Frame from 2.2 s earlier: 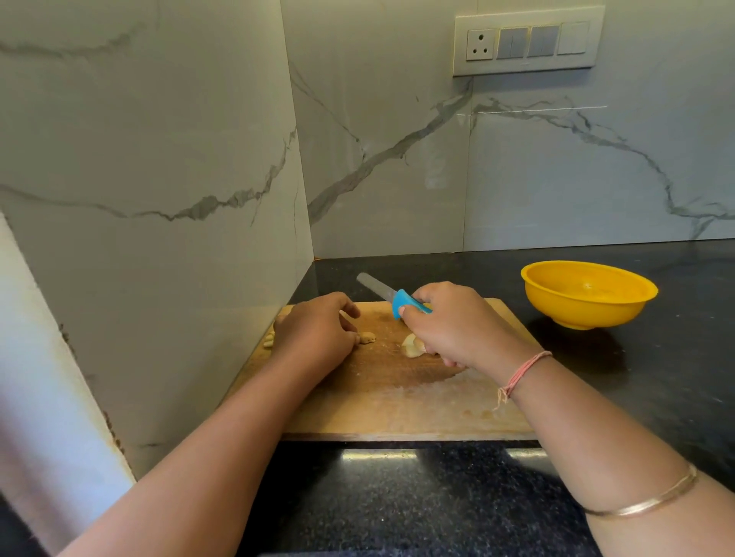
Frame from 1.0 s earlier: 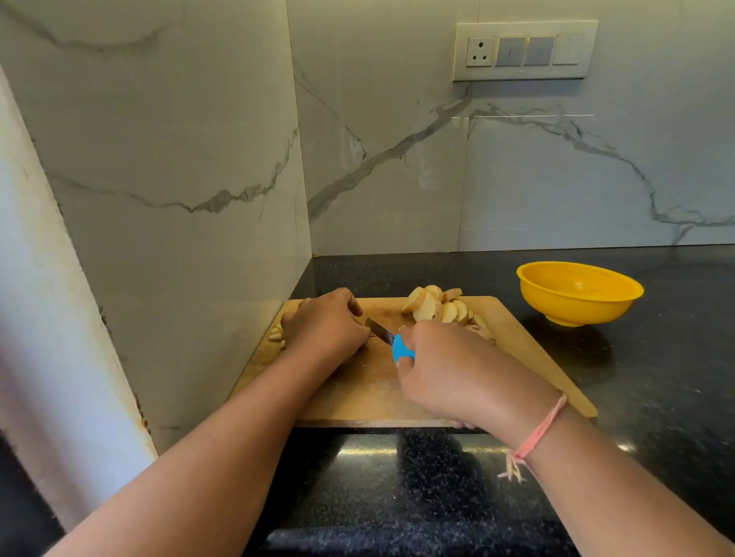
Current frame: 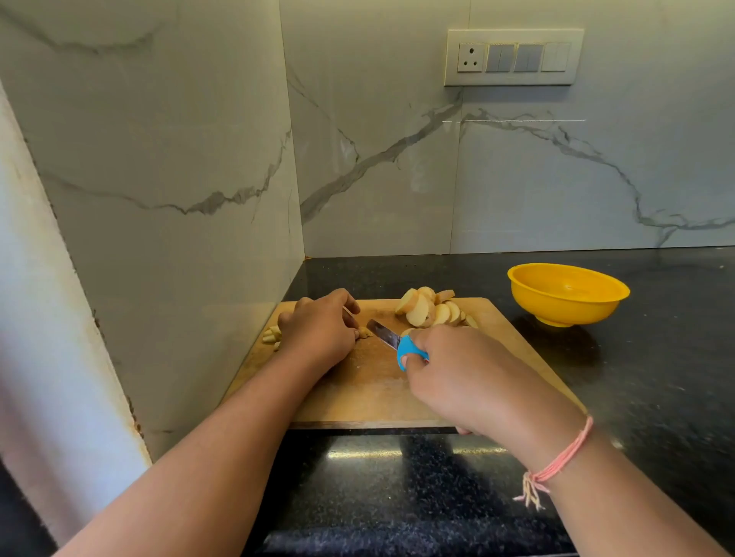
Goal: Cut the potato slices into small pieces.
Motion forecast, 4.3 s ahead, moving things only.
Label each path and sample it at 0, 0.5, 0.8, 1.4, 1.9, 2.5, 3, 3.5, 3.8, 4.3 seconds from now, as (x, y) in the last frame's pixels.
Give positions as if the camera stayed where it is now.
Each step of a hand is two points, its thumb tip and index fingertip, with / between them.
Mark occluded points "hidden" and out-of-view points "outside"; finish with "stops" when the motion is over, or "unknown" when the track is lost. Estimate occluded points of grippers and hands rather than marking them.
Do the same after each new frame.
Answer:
knife with blue handle: (404, 347) (391, 344) (384, 343) (398, 281) (362, 280) (368, 282) (384, 301) (387, 344) (371, 337) (372, 335)
right hand: (401, 344)/(400, 328) (388, 349)/(385, 334) (384, 353)/(381, 343) (396, 282)/(404, 304) (360, 281)/(368, 304) (367, 280)/(370, 302) (391, 296)/(393, 306) (383, 346)/(385, 344) (378, 365)/(371, 350) (377, 366)/(368, 351)

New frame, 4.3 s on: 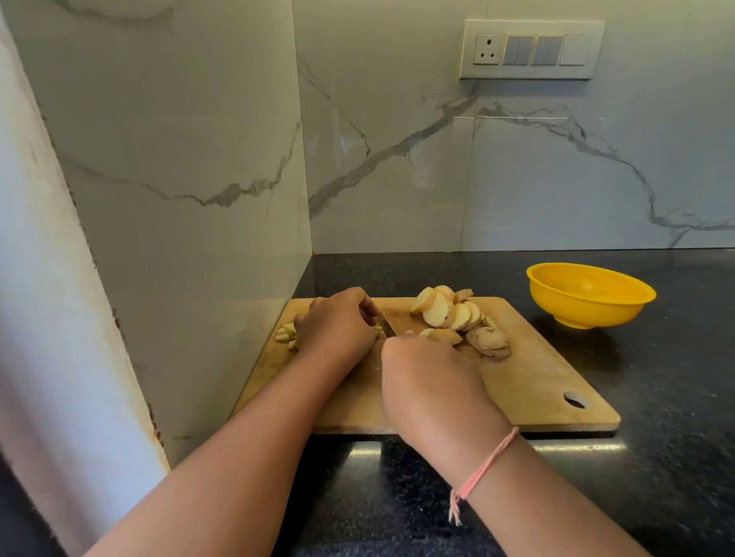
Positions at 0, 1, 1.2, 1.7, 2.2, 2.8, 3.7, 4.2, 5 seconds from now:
knife with blue handle: (393, 335) (393, 338) (400, 351) (426, 349) (430, 307) (461, 270) (454, 274) (442, 289) (440, 309)
small bunch of potato strips: (380, 333) (388, 331) (389, 330) (389, 332) (364, 326) hidden hidden hidden hidden
round potato slice: (421, 300) (421, 300) (421, 300) (421, 300) (421, 300) (421, 300) (392, 303) (395, 323) (390, 321)
left hand: (371, 323)/(373, 316) (375, 326)/(368, 313) (374, 319)/(366, 307) (362, 309)/(363, 299) (351, 298)/(358, 294) (408, 299)/(414, 270) (405, 300)/(387, 282) (388, 316)/(387, 278) (398, 317)/(381, 285)
right hand: (399, 368)/(388, 352) (404, 372)/(390, 358) (413, 385)/(398, 373) (418, 364)/(422, 357) (431, 300)/(436, 300) (465, 269)/(464, 272) (456, 274)/(458, 281) (442, 288)/(451, 303) (438, 302)/(432, 272)

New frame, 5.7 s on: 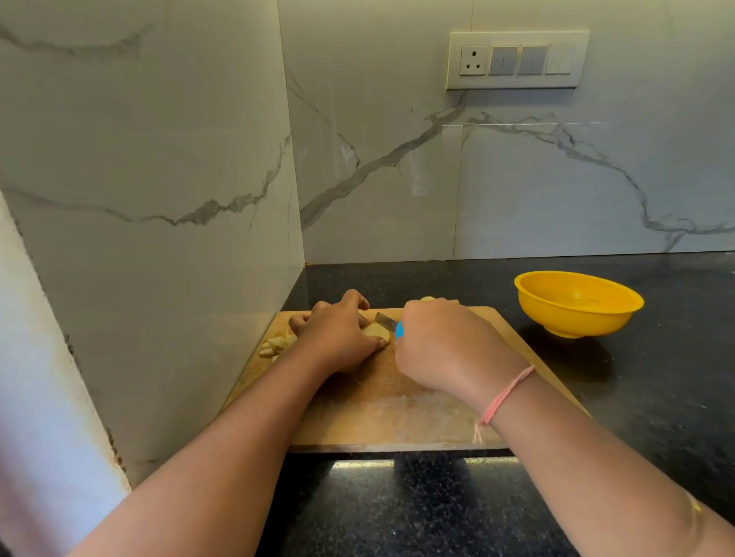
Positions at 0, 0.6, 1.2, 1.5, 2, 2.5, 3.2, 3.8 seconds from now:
knife with blue handle: (400, 330) (407, 348) (418, 335) (400, 337) (393, 343) (419, 354) (385, 335) (396, 349)
left hand: (384, 326)/(367, 299) (382, 327)/(365, 303) (373, 332)/(363, 298) (373, 330)/(361, 298) (375, 328)/(357, 298) (373, 333)/(353, 301) (370, 336)/(351, 305) (367, 329)/(346, 299)
right hand: (400, 333)/(399, 327) (412, 358)/(406, 335) (414, 340)/(412, 325) (401, 342)/(403, 338) (402, 352)/(396, 345) (409, 360)/(408, 348) (390, 340)/(384, 329) (407, 358)/(401, 352)

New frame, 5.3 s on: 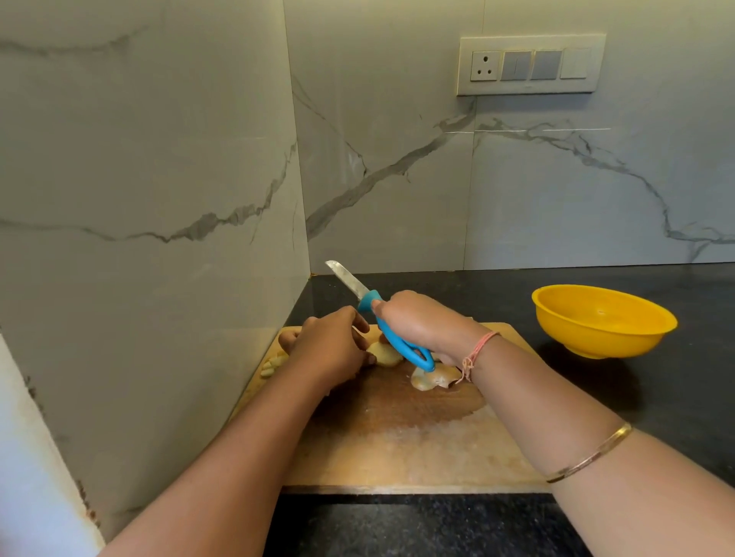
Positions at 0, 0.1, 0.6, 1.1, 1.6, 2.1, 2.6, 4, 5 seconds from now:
knife with blue handle: (369, 300) (365, 300) (377, 306) (381, 299) (373, 302) (409, 286) (426, 351) (439, 372) (416, 370)
left hand: (373, 349)/(364, 326) (375, 353)/(364, 326) (381, 355)/(378, 329) (389, 354)/(374, 324) (385, 354)/(370, 333) (384, 354)/(369, 329) (384, 350)/(373, 331) (383, 350)/(370, 344) (377, 348)/(366, 336)
right hand: (372, 303)/(379, 329) (369, 302)/(376, 326) (383, 310)/(385, 317) (384, 302)/(386, 316) (380, 300)/(380, 316) (403, 289)/(414, 307) (427, 349)/(420, 326) (440, 373)/(432, 340) (422, 383)/(410, 360)

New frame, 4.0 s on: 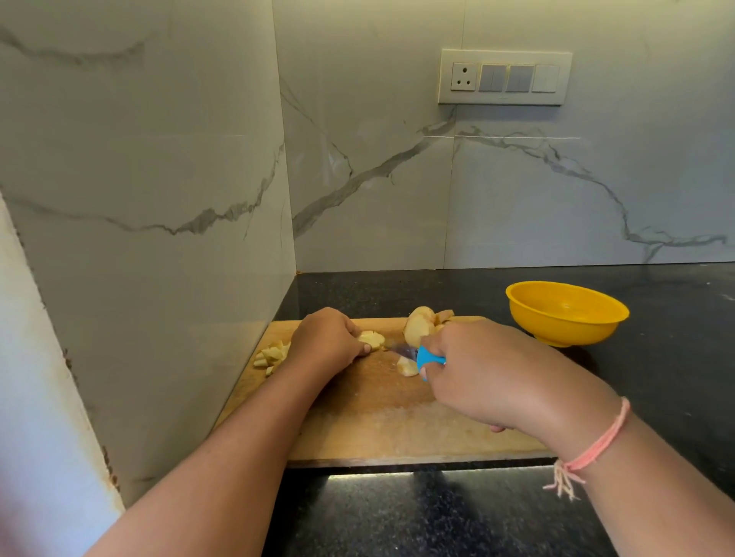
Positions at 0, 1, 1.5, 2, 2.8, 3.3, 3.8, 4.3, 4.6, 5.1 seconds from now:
knife with blue handle: (423, 357) (401, 357) (403, 338) (381, 336) (423, 364) (424, 292) (444, 275) stops
left hand: (370, 341)/(358, 336) (364, 340)/(353, 329) (353, 341)/(340, 310) (352, 341)/(341, 312) (352, 341)/(350, 308) (361, 339)/(362, 324) (338, 327)/(348, 321) (366, 342)/(383, 336) (319, 335)/(345, 328) (372, 340)/(377, 338)
right hand: (424, 357)/(417, 329) (407, 367)/(396, 348) (398, 341)/(396, 324) (398, 343)/(400, 351) (426, 361)/(411, 337) (428, 291)/(422, 279) (448, 274)/(446, 268) (446, 275)/(443, 268) (447, 275)/(444, 268) (445, 278)/(445, 275)

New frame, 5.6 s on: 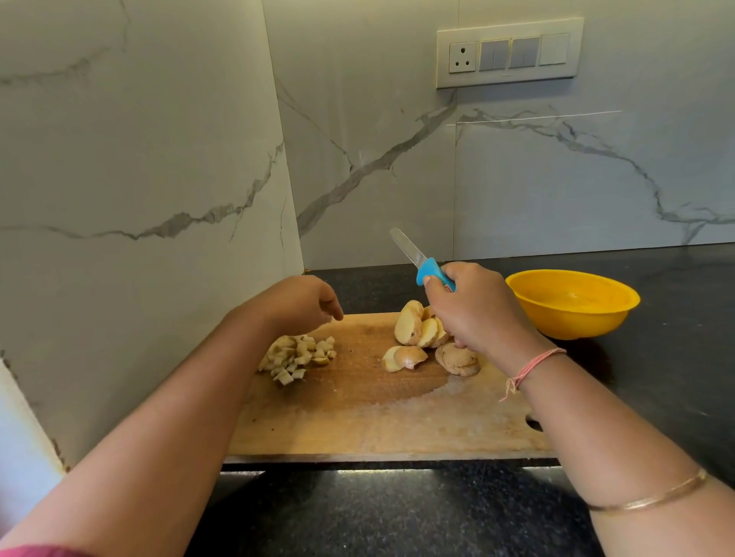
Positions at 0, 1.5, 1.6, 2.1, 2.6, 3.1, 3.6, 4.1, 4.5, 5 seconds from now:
knife with blue handle: (428, 270) (432, 265) (436, 262) (435, 266) (434, 268) (422, 282) (389, 321) (384, 333) (361, 326) (395, 366)
large oval potato slice: (407, 326) (407, 326) (407, 326) (407, 326) (375, 320) (359, 337) stops
left hand: (329, 317)/(348, 317) (332, 334)/(337, 331) (328, 330)/(330, 325) (393, 325)/(418, 295) (373, 317)/(373, 302) (352, 319)/(350, 309) (367, 346)/(354, 308) (366, 344)/(349, 309) (367, 347)/(346, 315) (365, 345)/(345, 318)
right hand: (428, 267)/(432, 264) (435, 261)/(438, 261) (438, 258)/(442, 258) (436, 262)/(440, 262) (437, 265)/(438, 265) (422, 279)/(426, 277) (391, 319)/(386, 303) (383, 337)/(385, 325) (378, 334)/(375, 333) (395, 379)/(395, 367)

